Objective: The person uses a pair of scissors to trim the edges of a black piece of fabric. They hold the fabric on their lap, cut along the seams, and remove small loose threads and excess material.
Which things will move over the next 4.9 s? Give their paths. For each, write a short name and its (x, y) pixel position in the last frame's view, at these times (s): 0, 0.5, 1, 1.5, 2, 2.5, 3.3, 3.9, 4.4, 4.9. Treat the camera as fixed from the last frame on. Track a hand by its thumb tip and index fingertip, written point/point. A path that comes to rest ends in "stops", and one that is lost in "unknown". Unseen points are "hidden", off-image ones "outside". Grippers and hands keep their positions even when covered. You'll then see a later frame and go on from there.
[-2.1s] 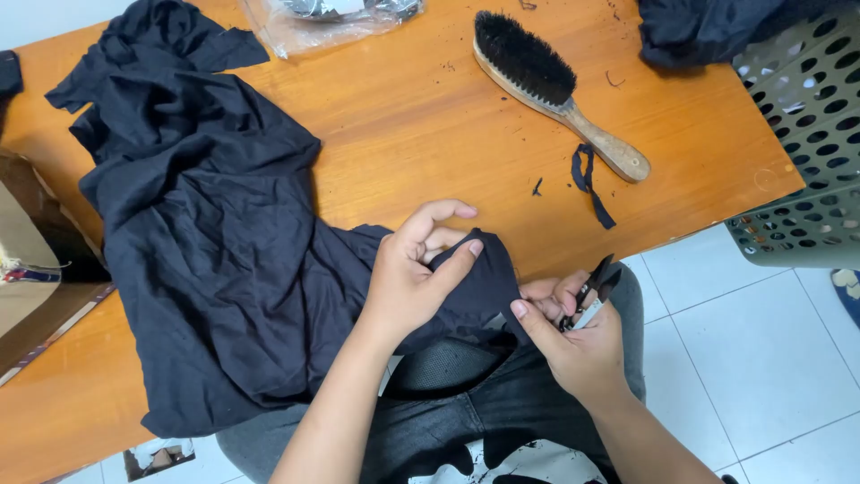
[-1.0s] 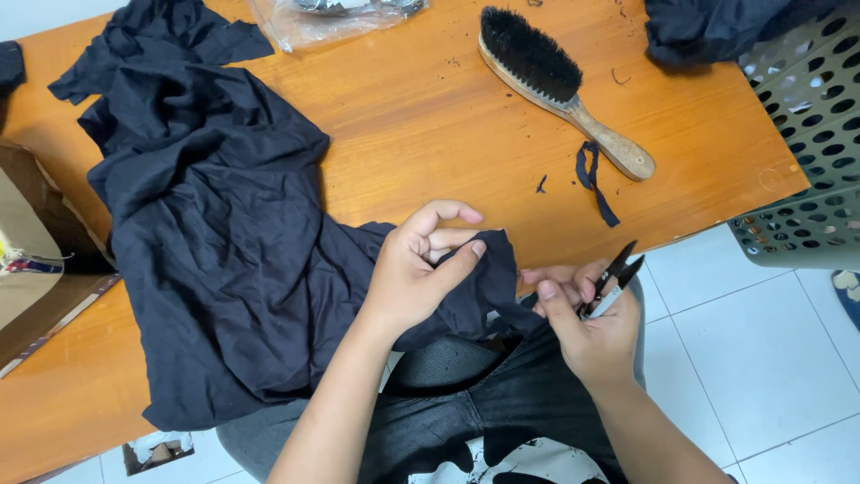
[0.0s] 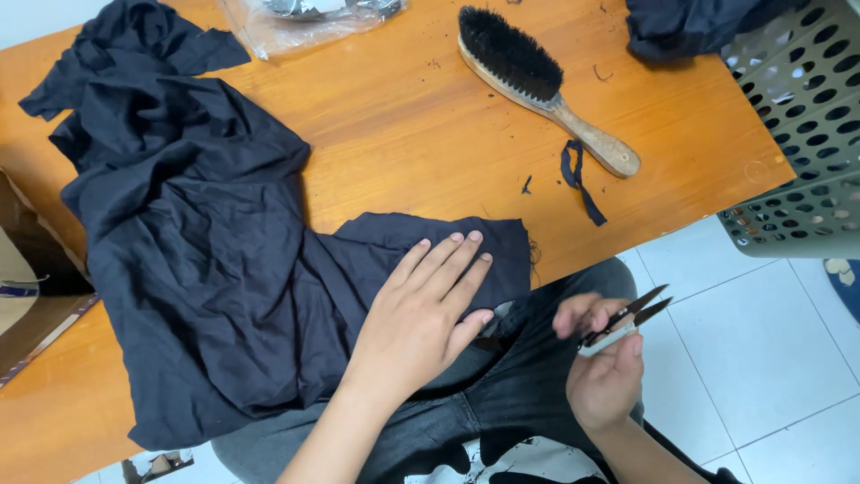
thread snip scissors: (619, 324) (510, 355) (561, 360) (528, 363) (570, 346) (543, 354) (551, 342) (539, 364) (483, 420) (583, 321)
left hand: (491, 315)/(488, 257) (475, 305)/(478, 250) (470, 306)/(479, 249) (466, 301)/(481, 248) (461, 306)/(481, 250) (463, 306)/(480, 250) (471, 307)/(496, 242) (472, 272)/(512, 228) (472, 271)/(509, 222) (477, 263)/(506, 223)
right hand: (634, 335)/(590, 331) (523, 355)/(495, 387) (495, 317)/(539, 347) (505, 312)/(518, 332) (527, 305)/(552, 336) (494, 314)/(532, 337) (522, 305)/(538, 334) (537, 336)/(525, 353) (493, 394)/(491, 405) (530, 310)/(559, 326)

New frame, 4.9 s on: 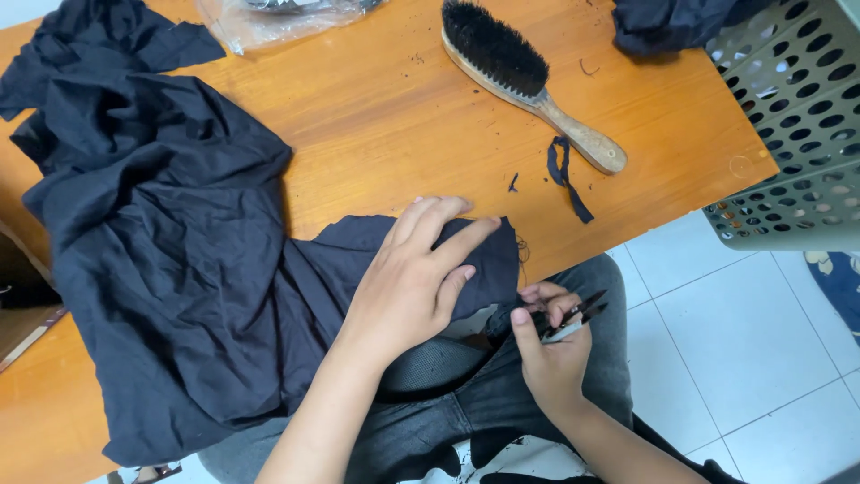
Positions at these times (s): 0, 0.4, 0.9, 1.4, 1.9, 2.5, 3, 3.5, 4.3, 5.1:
thread snip scissors: (572, 320) (539, 382) (528, 344) (599, 322) (562, 336) (536, 365) (492, 345) (503, 351) (497, 346) (501, 353)
left hand: (464, 264)/(493, 223) (457, 270)/(497, 240) (454, 270)/(494, 240) (457, 263)/(467, 206) (452, 298)/(453, 240) (453, 295)/(464, 243) (438, 258)/(435, 192) (439, 321)/(455, 309) (461, 331)/(464, 320) (478, 307)/(480, 245)
right hand: (520, 310)/(549, 325) (484, 333)/(530, 360) (507, 300)/(518, 332) (564, 308)/(564, 325) (510, 325)/(535, 343) (564, 366)/(521, 371) (496, 332)/(478, 368) (508, 333)/(486, 378) (501, 330)/(477, 377) (509, 339)/(481, 381)

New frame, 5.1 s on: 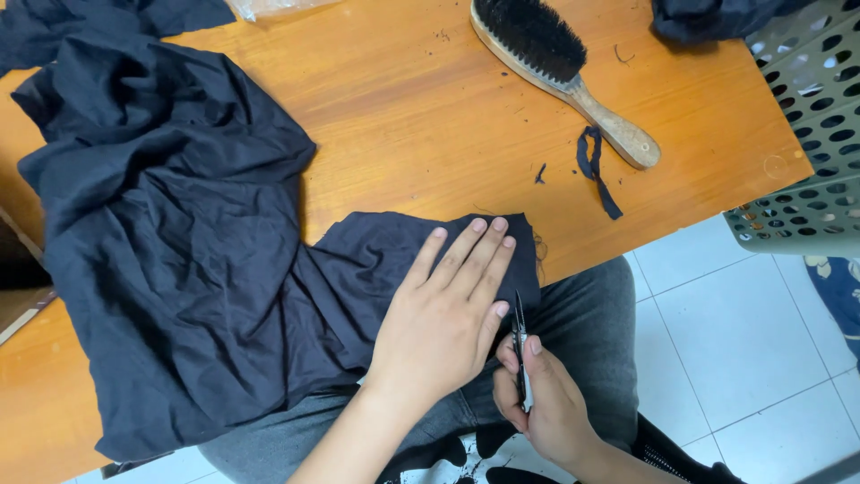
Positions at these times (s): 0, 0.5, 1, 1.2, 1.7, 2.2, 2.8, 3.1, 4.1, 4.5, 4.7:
thread snip scissors: (521, 351) (518, 332) (515, 337) (513, 336) (512, 334) (511, 329) (509, 322) (507, 317) stops
left hand: (505, 304)/(510, 238) (488, 299)/(471, 223) (482, 294)/(469, 221) (479, 294)/(469, 224) (476, 300)/(465, 225) stops
right hand: (531, 337)/(499, 379) (524, 317)/(502, 367) (522, 323)/(500, 370) (520, 322)/(495, 369) (516, 317)/(497, 365) (516, 312)/(495, 361) (512, 308)/(493, 360) (509, 306)/(492, 362) (514, 307)/(496, 354) stops

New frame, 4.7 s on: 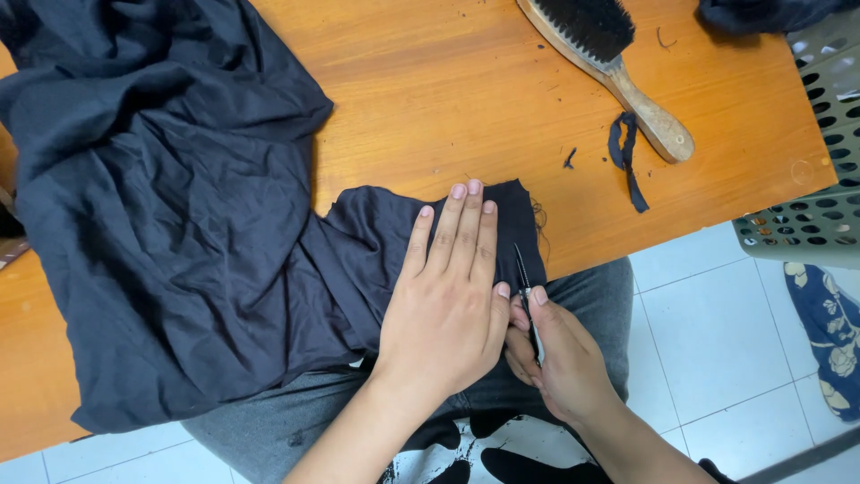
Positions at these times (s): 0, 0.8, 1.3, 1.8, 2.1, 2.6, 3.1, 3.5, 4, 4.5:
thread snip scissors: (528, 304) (532, 334) (545, 344) (532, 336) (527, 326) (524, 319) (522, 319) (522, 315) (526, 324) (524, 328)
left hand: (505, 285)/(492, 202) (505, 310)/(489, 230) (498, 303)/(491, 227) (504, 308)/(496, 232) stops
right hand: (534, 291)/(511, 345) (541, 320)/(518, 368) (557, 328)/(535, 380) (545, 318)/(516, 369) (538, 308)/(509, 359) (535, 304)/(506, 359) (532, 305)/(504, 357) (531, 301)/(506, 357) (534, 308)/(506, 360) (529, 314)/(512, 383)

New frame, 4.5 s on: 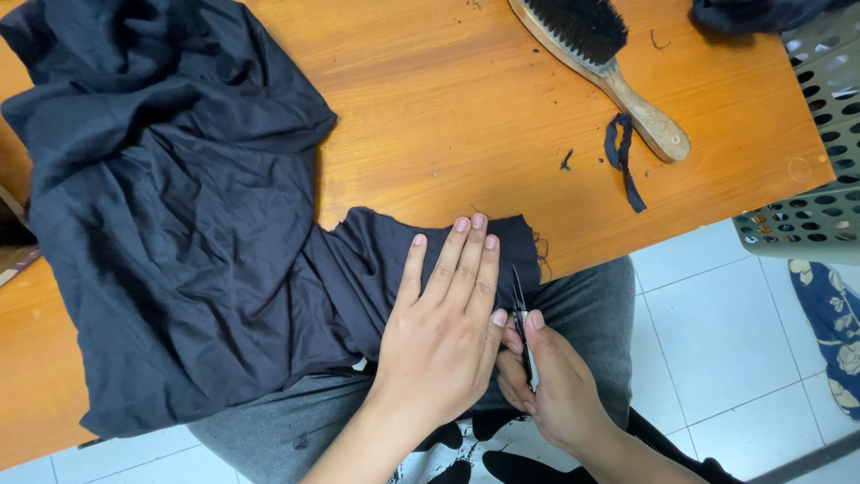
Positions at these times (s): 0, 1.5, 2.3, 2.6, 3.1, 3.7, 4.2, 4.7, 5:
left hand: (503, 310)/(495, 237) (500, 314)/(498, 239) (501, 316)/(498, 241) (501, 316)/(498, 240) (503, 317)/(501, 241) (502, 317)/(500, 244) (502, 321)/(504, 246) (493, 302)/(505, 274) (498, 293)/(508, 283)
right hand: (529, 314)/(513, 383) (530, 304)/(517, 383) (531, 306)/(508, 366) (530, 304)/(510, 371) (529, 304)/(514, 375) (531, 304)/(512, 371) (537, 303)/(506, 357) (542, 307)/(511, 353) (541, 313)/(512, 362)

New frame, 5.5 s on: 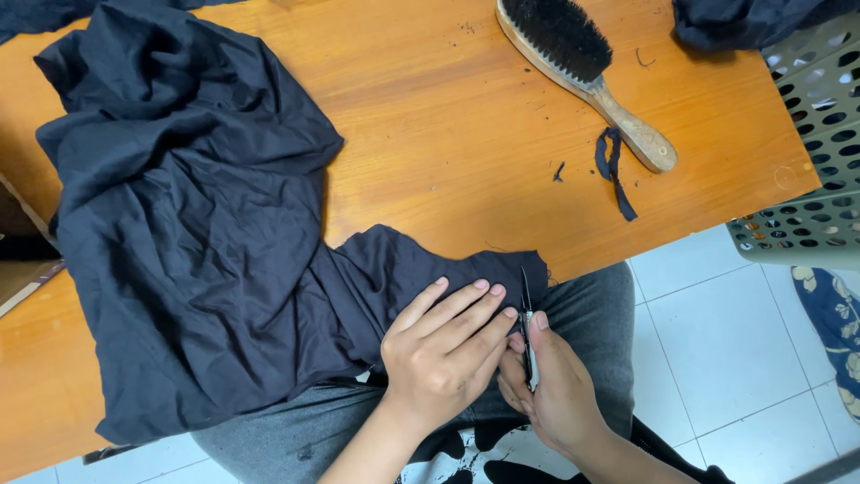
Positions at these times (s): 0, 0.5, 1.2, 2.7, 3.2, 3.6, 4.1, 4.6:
left hand: (508, 320)/(514, 314) (503, 296)/(501, 232) (503, 298)/(488, 228) (497, 299)/(501, 243) stops
right hand: (535, 315)/(519, 391) (534, 300)/(509, 349) (533, 305)/(509, 353) (535, 316)/(513, 365) (534, 316)/(513, 365) (531, 309)/(513, 358) (534, 309)/(510, 356) (530, 303)/(507, 350)

